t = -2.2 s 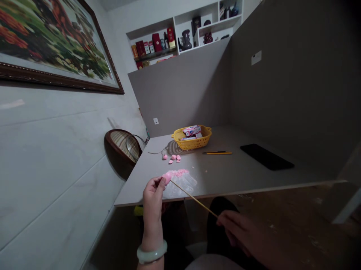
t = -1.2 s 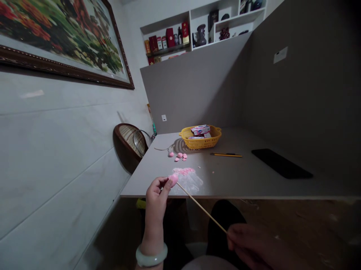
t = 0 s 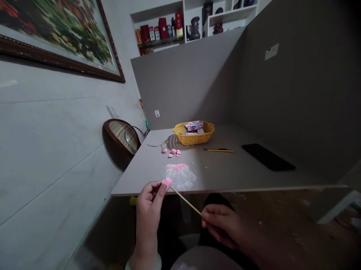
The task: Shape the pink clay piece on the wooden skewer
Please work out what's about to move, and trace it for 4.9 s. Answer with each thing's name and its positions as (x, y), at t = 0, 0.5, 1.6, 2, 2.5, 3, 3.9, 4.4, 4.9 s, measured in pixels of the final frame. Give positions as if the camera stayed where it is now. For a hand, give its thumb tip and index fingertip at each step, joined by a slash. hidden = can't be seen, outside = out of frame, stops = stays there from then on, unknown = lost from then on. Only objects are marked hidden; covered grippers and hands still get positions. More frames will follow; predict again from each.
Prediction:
pink clay flower piece: (168, 183) (174, 184) (178, 190) (175, 189) (173, 190) (174, 191) (175, 192) (163, 188) (157, 183)
wooden skewer: (201, 214) hidden (208, 219) (212, 210) (210, 209) (212, 215) (210, 211) (209, 210) (224, 196)
left hand: (167, 183)/(166, 183) (172, 185)/(171, 185) (177, 191)/(176, 192) (174, 189)/(173, 191) (172, 190)/(171, 191) (173, 191)/(172, 192) (174, 192)/(174, 192) (164, 187)/(161, 189) (159, 184)/(157, 186)

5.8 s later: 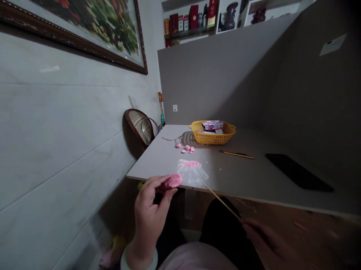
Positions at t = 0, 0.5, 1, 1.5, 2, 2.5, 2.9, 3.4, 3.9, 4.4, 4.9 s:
pink clay flower piece: (174, 181) (174, 182) (173, 182) (178, 185) (193, 193) (205, 200) (195, 194) (203, 200) stops
wooden skewer: hidden hidden (214, 220) (218, 219) (214, 216) (212, 208) stops
left hand: (171, 187)/(168, 179) (171, 182)/(171, 186) (170, 181)/(169, 186) (177, 185)/(174, 182) (193, 194)/(192, 194) (207, 203)/(204, 202) (194, 196)/(191, 195) (203, 202)/(200, 200) stops

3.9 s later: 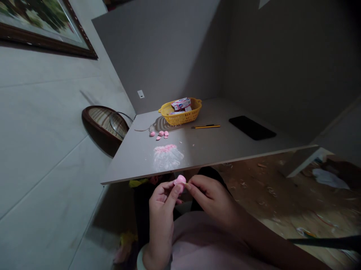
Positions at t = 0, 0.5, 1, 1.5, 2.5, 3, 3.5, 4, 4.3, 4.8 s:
pink clay flower piece: (180, 182) (179, 181) (180, 182) (176, 181) (174, 181) (145, 178) (148, 178) (161, 192) (166, 199) (160, 194)
wooden skewer: (188, 185) (188, 184) (187, 185) (187, 185) (183, 183) (195, 185) (192, 193) (201, 196) (207, 198) (206, 195)
left hand: (179, 183)/(178, 183) (180, 183)/(176, 184) (179, 184)/(177, 183) (176, 183)/(173, 183) (174, 182)/(174, 180) (146, 178)/(147, 178) (146, 180)/(147, 178) (158, 198)/(158, 191) (162, 203)/(160, 193) (162, 205)/(156, 181)
right hand: (188, 184)/(195, 198) (186, 184)/(195, 198) (187, 184)/(197, 198) (190, 186)/(198, 201) (196, 186)/(183, 185) (207, 192)/(206, 193) (202, 199)/(205, 208) unknown

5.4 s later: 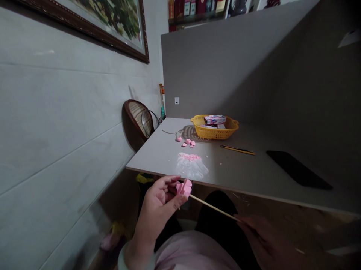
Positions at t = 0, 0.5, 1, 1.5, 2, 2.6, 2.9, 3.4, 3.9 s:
pink clay flower piece: (184, 189) (185, 189) (187, 195) (178, 189) (180, 176) (182, 167) (182, 167) (185, 166) (186, 165)
wooden skewer: (223, 212) (220, 220) (219, 228) (206, 210) (186, 192) (168, 175) (168, 173) (173, 168) (176, 166)
yellow and black utility knife: (238, 150) (238, 150) (238, 150) (238, 150) (238, 150) (238, 150) (238, 150) (234, 156) hidden
left hand: (187, 194)/(181, 179) (186, 196)/(183, 181) (186, 201)/(183, 183) (181, 204)/(181, 188) unknown
right hand: (239, 226)/(231, 222) (228, 232)/(225, 235) (226, 238)/(228, 253) (212, 216)/(213, 224) (177, 210)/(172, 201) (234, 179)/(228, 178) (243, 148)/(237, 150) (234, 160)/(230, 161) unknown

